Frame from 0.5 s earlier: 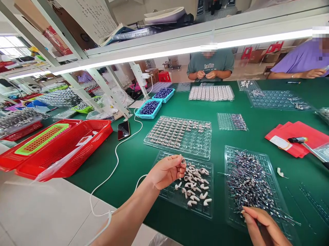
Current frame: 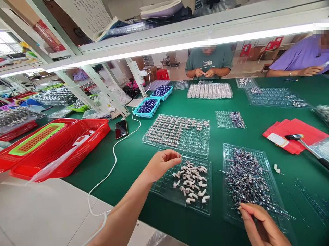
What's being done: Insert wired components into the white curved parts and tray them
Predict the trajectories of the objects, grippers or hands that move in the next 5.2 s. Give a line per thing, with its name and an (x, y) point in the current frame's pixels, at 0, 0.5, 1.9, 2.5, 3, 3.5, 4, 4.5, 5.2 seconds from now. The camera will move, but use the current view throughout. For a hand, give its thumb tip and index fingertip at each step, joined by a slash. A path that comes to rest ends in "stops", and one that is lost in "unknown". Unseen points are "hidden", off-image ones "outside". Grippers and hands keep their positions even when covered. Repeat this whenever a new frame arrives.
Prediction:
white curved part: hidden hidden (212, 152) (212, 165) (211, 176) (226, 199) (225, 195) (220, 189) (223, 191)
small wired component: hidden hidden hidden hidden hidden hidden hidden (267, 221) (290, 227)
left hand: (182, 160)/(181, 160) (192, 142)/(192, 139) (223, 160)/(218, 153) unknown

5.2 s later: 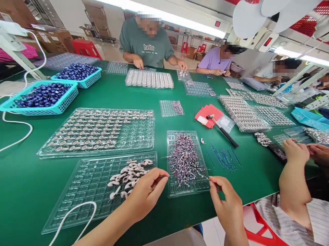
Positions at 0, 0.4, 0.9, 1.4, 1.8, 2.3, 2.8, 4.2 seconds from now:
white curved part: (164, 176) (164, 178) (157, 187) (154, 186) (154, 185) (155, 186) (155, 187) (162, 181)
small wired component: (207, 178) (205, 182) (165, 186) (165, 184) (167, 186) (167, 189) (169, 189) (176, 182)
left hand: (165, 177)/(169, 181) (168, 180)/(171, 179) (164, 193)/(164, 189) (162, 183)/(163, 190) (165, 185)/(163, 193) (165, 188)/(161, 192) (164, 191)/(159, 194) (165, 181)/(165, 182)
right hand: (211, 184)/(208, 180) (210, 187)/(206, 182) (172, 190)/(166, 185) (171, 188)/(166, 186) (171, 188)/(168, 188) (173, 191)/(170, 191) (175, 189)/(172, 191) (180, 185)/(178, 184)

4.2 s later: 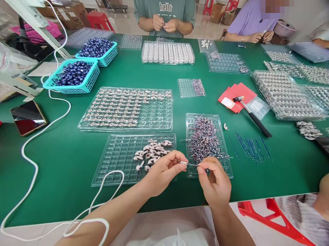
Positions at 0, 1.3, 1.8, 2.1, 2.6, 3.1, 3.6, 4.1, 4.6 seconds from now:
white curved part: (183, 163) (185, 165) (186, 165) (185, 165) (187, 167) (188, 167) stops
small wired component: (197, 166) (190, 165) (189, 165) (190, 166) hidden hidden hidden hidden hidden
left hand: (186, 163)/(186, 165) (184, 165)/(190, 163) (184, 165)/(191, 164) (185, 165)/(191, 164) (185, 167)/(192, 165) stops
right hand: (200, 169)/(199, 168) (194, 168)/(191, 166) (193, 169)/(190, 166) (192, 171)/(192, 167) (193, 170)/(190, 168) stops

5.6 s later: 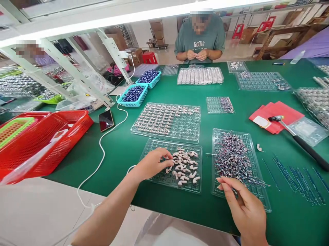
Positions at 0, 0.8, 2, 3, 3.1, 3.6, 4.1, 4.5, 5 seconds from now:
white curved part: hidden hidden (217, 180) (207, 182) (207, 179) (203, 173) (204, 172) (204, 172) (201, 170)
small wired component: hidden hidden (242, 192) (218, 190) (217, 188) (214, 180) (215, 182) (216, 184) (218, 186)
left hand: (174, 161)/(172, 160) (169, 129)/(168, 128) (219, 186)/(220, 187) (215, 188)/(216, 194) (215, 185)/(213, 191) (214, 178)/(211, 185) (217, 179)/(209, 182) (214, 181)/(209, 183) (212, 177)/(211, 178)
right hand: (225, 186)/(221, 180) (225, 186)/(221, 181) (246, 194)/(244, 197) (224, 194)/(219, 195) (222, 193)/(217, 189) (218, 187)/(213, 182) (220, 187)/(215, 184) (222, 187)/(218, 187) (223, 188)/(221, 190)

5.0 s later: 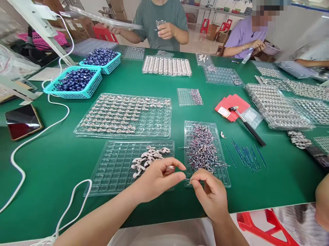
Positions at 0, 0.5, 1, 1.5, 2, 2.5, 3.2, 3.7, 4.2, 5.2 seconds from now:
white curved part: (172, 168) (176, 178) (175, 177) (172, 170) (183, 171) (183, 171) (184, 171) stops
small wired component: (189, 180) (188, 180) (190, 179) (197, 179) (199, 173) (196, 173) (195, 172) (195, 172) (193, 172) (191, 173)
left hand: (183, 173)/(183, 174) (184, 180)/(186, 185) (185, 179)/(186, 186) (180, 173)/(178, 181) (185, 175)/(191, 170) (185, 173)/(187, 172) (184, 172)/(188, 171) (184, 172)/(188, 172) (184, 173)/(188, 170) (185, 173)/(190, 172)
right hand: (194, 180)/(192, 184) (192, 180)/(190, 184) (195, 179)/(192, 183) (200, 178)/(198, 181) (202, 177)/(201, 173) (200, 176)/(198, 175) (199, 175)/(197, 176) (199, 174)/(197, 175) (197, 177)/(194, 174) (192, 177)/(190, 170)

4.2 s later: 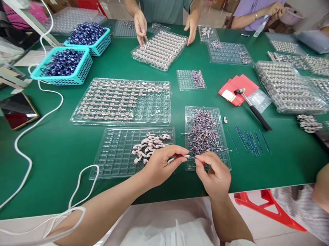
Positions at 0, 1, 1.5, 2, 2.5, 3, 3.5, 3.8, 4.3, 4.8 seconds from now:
white curved part: (186, 156) (187, 158) (188, 158) (189, 160) (189, 161) (190, 162) (188, 160) (175, 157) (127, 116) (129, 119)
left hand: (185, 158)/(189, 155) (185, 158)/(191, 157) (186, 160)/(190, 158) (186, 161)/(192, 160) (186, 162)/(193, 161) (186, 163)/(193, 161) (187, 162)/(192, 161) (173, 159)/(177, 158) (127, 111)/(126, 110) (130, 114)/(129, 113)
right hand: (198, 162)/(195, 159) (193, 162)/(191, 156) (196, 163)/(194, 160) (194, 163)/(191, 161) (193, 164)/(191, 162) (193, 165)/(191, 163) (194, 165)/(189, 161) (194, 165)/(193, 153) (196, 164)/(192, 160) (221, 160)/(219, 154)

